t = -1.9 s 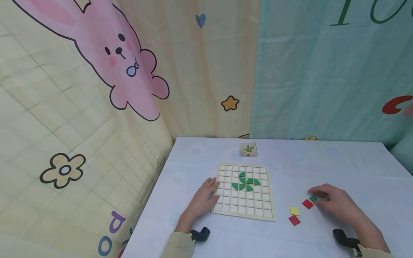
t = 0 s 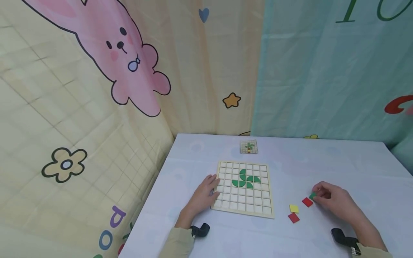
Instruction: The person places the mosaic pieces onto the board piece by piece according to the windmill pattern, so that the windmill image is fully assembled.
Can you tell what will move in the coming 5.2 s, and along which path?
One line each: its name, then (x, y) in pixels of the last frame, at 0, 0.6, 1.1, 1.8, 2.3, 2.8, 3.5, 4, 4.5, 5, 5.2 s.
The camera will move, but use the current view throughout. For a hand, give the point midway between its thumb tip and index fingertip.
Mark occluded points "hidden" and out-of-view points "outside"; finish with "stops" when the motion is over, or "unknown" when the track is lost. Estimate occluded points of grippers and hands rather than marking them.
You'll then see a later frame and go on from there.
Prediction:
green quarter-circle mosaic piece: (312, 196) (314, 195) (309, 192) (291, 189) (281, 188) (271, 187) (257, 189) (250, 192) (247, 193) (248, 192) (250, 191)
right hand: (314, 197) (314, 194) (311, 192) (292, 190) (280, 188) (271, 187) (258, 188) (251, 191) (247, 194) stops

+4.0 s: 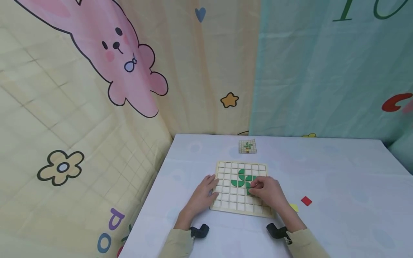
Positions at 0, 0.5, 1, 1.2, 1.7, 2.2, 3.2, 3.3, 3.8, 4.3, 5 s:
right hand: (250, 190) (246, 194) (244, 195) (245, 194) (247, 193) (259, 189) (290, 190) (291, 191) (301, 195) (304, 200) (304, 202)

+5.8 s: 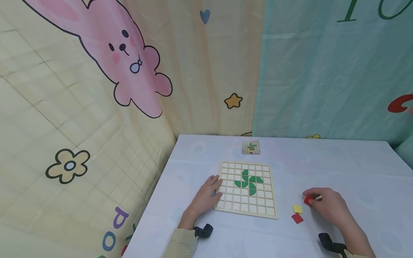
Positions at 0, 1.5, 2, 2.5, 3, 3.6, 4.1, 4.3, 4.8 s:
red square mosaic piece: (308, 201) (289, 188) (282, 187) (278, 185) (271, 185) (261, 187) (254, 188) (252, 188) (247, 190)
right hand: (307, 200) (288, 189) (280, 187) (275, 185) (268, 184) (260, 186) (253, 188) (250, 189) (246, 190)

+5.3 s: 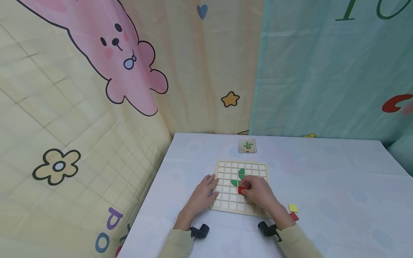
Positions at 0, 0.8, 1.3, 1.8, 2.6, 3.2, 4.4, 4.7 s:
right hand: (240, 191) (240, 190) (247, 188) (256, 187) (273, 191) (285, 197) (290, 206) (291, 206)

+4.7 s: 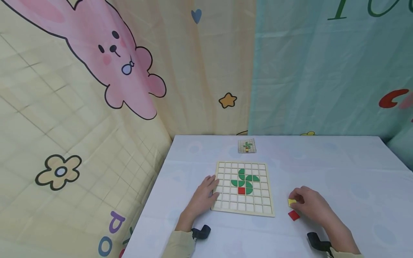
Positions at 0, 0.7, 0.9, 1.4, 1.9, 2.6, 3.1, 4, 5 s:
yellow square mosaic piece: (292, 203) (293, 203) (292, 204) (293, 204) (293, 203) (286, 195) (279, 192) (259, 192) (244, 196)
right hand: (291, 205) (291, 205) (292, 206) (291, 206) (291, 205) (285, 198) (278, 194) (258, 193) (243, 197)

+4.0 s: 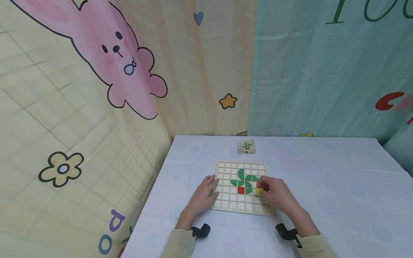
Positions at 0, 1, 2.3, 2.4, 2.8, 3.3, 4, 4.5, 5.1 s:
yellow square mosaic piece: (258, 191) (243, 195) stops
right hand: (257, 192) (243, 196) (241, 197) (242, 196) (247, 194) (252, 192) (266, 195) (277, 199) (285, 208)

